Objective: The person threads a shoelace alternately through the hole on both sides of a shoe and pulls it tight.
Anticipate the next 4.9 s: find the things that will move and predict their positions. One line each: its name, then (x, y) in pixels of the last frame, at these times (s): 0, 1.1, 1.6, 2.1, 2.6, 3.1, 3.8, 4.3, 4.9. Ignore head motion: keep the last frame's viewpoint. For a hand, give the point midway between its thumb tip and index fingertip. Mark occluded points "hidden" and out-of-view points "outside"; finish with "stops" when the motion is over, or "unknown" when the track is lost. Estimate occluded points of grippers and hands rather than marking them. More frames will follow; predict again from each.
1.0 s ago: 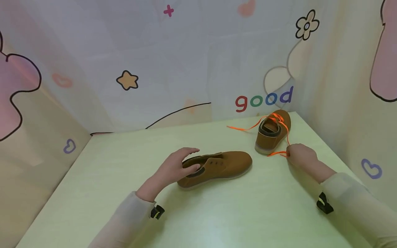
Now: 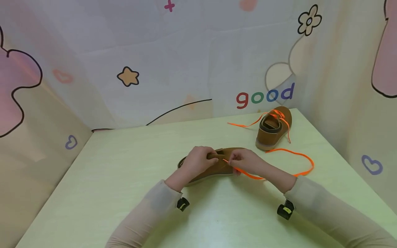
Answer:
orange shoelace: (282, 172) (247, 178) (237, 180) (237, 179) (235, 179) (234, 178) (230, 174) (226, 164) (224, 163)
left hand: (219, 157) (220, 162) (210, 149) (206, 148) (205, 146) (205, 147) (213, 155) stops
right hand: (229, 162) (228, 113) (233, 114) (229, 150) (226, 150) (222, 152) (219, 147) (234, 91) (255, 78)

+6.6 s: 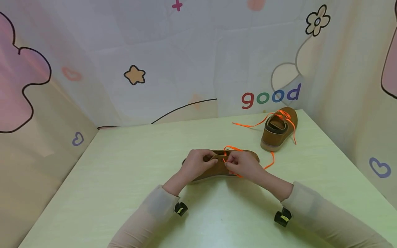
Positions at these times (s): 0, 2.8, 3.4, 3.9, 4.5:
orange shoelace: (227, 154) (225, 162) stops
left hand: (218, 158) (215, 149) stops
right hand: (227, 163) (253, 144) (222, 146) (220, 151) (216, 143)

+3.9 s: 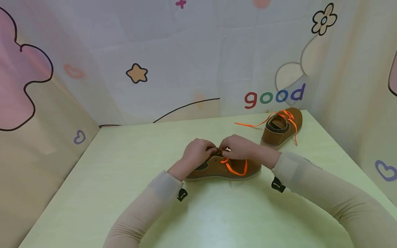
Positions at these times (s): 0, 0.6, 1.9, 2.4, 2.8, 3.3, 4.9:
orange shoelace: (228, 164) (228, 163) (227, 156) (227, 161) (225, 161) (209, 154) (219, 161)
left hand: (217, 148) (216, 147) (214, 153) (215, 158) (214, 159) (209, 161) (193, 152)
right hand: (223, 151) (219, 143) (229, 125) (220, 154) (218, 155) (214, 159) (218, 168)

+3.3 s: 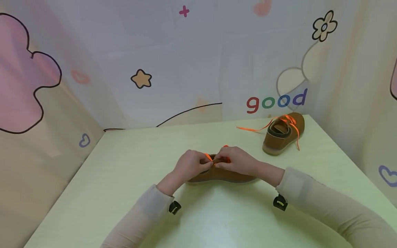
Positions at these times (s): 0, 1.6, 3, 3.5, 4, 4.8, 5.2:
orange shoelace: (211, 158) (221, 164) (226, 163) (226, 162) (226, 162) (224, 161) (222, 162)
left hand: (211, 164) (196, 156) (214, 155) stops
right hand: (216, 162) (220, 171) (237, 144) (254, 181) (254, 172) (224, 151) (225, 156)

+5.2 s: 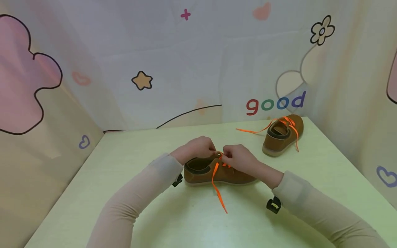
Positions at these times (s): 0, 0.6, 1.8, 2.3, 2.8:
right hand: (226, 157) (225, 157) (218, 143) (221, 107) unknown

